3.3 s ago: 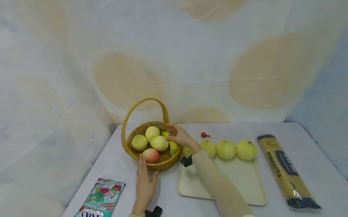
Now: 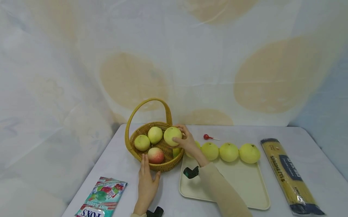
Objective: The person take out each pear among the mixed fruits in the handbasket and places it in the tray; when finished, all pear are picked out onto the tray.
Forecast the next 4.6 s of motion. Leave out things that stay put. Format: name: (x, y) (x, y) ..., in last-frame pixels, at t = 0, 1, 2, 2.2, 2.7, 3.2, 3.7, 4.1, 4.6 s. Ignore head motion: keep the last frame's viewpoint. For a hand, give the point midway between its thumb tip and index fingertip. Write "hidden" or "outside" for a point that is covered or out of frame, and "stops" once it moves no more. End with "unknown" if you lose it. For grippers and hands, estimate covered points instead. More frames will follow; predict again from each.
pale yellow pear: (172, 136) (187, 152) (189, 165) stops
right hand: (174, 133) (187, 148) (189, 163) (191, 162) (195, 158) (197, 152) (185, 147) (179, 140) (171, 128)

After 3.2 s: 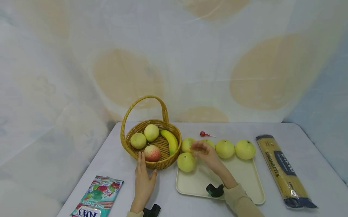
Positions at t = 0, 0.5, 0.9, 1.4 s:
right hand: (194, 149) (181, 144) (175, 137) (167, 126)

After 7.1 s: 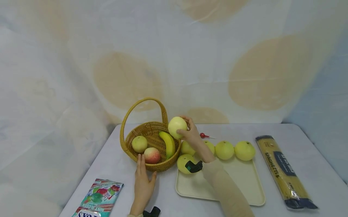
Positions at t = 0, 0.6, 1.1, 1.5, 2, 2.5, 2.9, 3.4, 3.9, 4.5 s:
pale yellow pear: (177, 127) (189, 138) (196, 146) (204, 151) (208, 160) (209, 166) (213, 166) (205, 166) stops
right hand: (179, 123) (192, 133) (197, 140) (205, 146) (208, 158) (209, 164) (213, 163) (212, 161) (213, 157) (199, 154)

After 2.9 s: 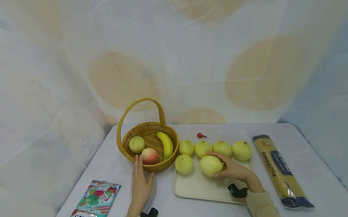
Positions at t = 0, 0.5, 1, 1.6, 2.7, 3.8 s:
pale yellow pear: (211, 166) (203, 166) (203, 166) (203, 166) hidden hidden
right hand: (211, 163) (209, 161) (210, 157) (197, 154) (164, 140) (157, 136)

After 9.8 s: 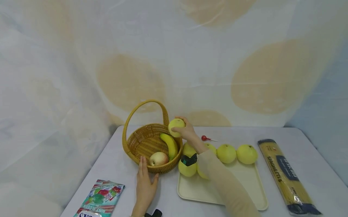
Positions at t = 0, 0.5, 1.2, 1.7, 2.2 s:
yellow-green pear: (177, 127) (191, 126) (209, 131) (221, 143) (229, 159)
right hand: (174, 123) (190, 120) (208, 125) (218, 138) (226, 154)

